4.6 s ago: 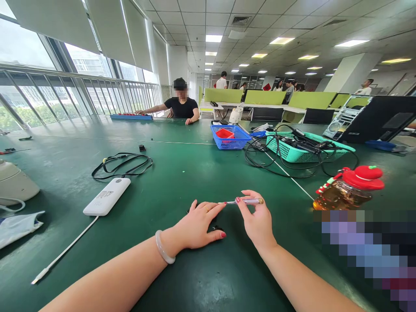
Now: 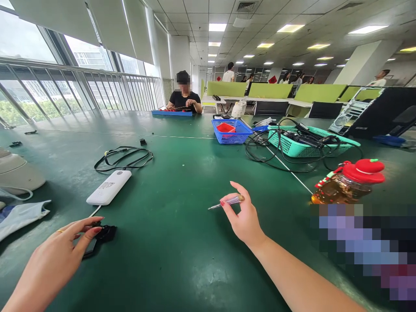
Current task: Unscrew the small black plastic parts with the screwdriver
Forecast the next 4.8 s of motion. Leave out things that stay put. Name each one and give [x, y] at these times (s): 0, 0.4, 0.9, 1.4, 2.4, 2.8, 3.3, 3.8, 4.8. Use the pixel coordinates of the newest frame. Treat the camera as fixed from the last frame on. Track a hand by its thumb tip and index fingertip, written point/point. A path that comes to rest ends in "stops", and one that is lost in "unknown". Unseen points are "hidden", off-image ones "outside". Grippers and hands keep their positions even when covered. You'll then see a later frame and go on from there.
black plastic assembly: [104, 234] [105, 231] [106, 235] [107, 239] [107, 239] [167, 213] [212, 198] [211, 202] [210, 202]
left hand: [93, 226]/[95, 221] [106, 231]/[109, 226] unknown
right hand: [224, 200]/[229, 184] [224, 201]/[229, 184] [224, 200]/[229, 184] [225, 201]/[229, 183] [224, 200]/[228, 184] [226, 201]/[230, 183] [230, 199]/[236, 184] [225, 204]/[226, 189] [221, 208]/[216, 194]

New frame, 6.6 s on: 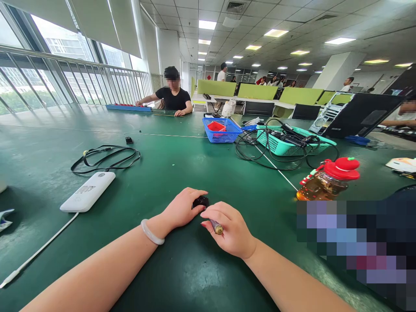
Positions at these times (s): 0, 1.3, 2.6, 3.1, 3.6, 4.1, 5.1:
small screwdriver with clear handle: [214, 224] [212, 223] [209, 224] [207, 223] [206, 225] [206, 229] [207, 228]
left hand: [203, 205]/[208, 194] [199, 204]/[202, 194] [196, 203]/[200, 195] stops
right hand: [205, 221]/[201, 218] [207, 218]/[199, 220] [205, 220]/[195, 222] [205, 217]/[199, 220] [204, 222]/[201, 226] [196, 230]/[203, 230] [199, 225]/[205, 231]

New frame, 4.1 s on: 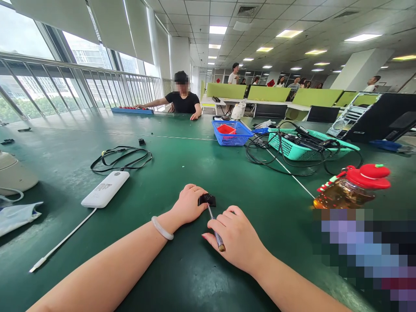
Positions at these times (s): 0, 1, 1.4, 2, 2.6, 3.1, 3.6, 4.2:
right hand: [206, 232]/[213, 232] [210, 227]/[215, 234] [209, 228]/[214, 234] [210, 227]/[214, 235] stops

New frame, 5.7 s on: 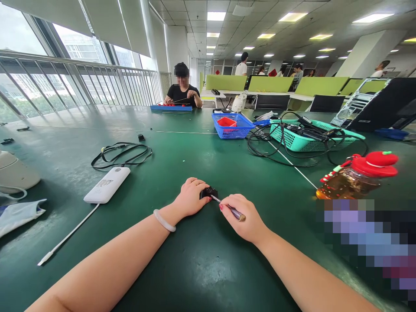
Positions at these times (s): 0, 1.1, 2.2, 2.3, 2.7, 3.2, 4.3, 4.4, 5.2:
small screwdriver with clear handle: [231, 210] [237, 203] [240, 195] [240, 195] [241, 195] [242, 195] [241, 197] [240, 199] [237, 207]
left hand: [210, 198]/[211, 188] [210, 199]/[210, 189] [211, 201]/[211, 191] [211, 201]/[210, 191] [211, 201]/[211, 192] [211, 201]/[211, 192] [212, 203]/[208, 196] stops
right hand: [223, 205]/[222, 214] [230, 196]/[229, 208] [236, 186]/[236, 195] [236, 186]/[236, 196] [237, 186]/[237, 196] [238, 185]/[239, 196] [235, 188]/[231, 199] [233, 191]/[229, 201] [227, 203]/[225, 213]

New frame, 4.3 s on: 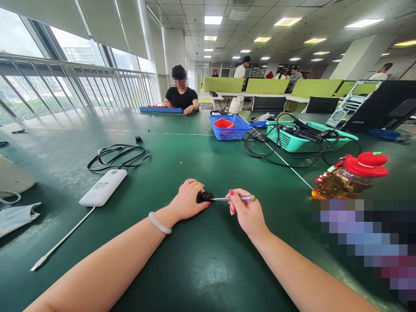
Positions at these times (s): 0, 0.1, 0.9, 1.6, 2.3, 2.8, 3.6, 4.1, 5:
small screwdriver with clear handle: [236, 198] [235, 200] [231, 209] stops
right hand: [230, 190]/[226, 201] [228, 193]/[224, 203] [222, 205]/[220, 214] [222, 203]/[221, 212] [222, 205]/[217, 208] [224, 207]/[217, 208] [223, 206]/[218, 212] stops

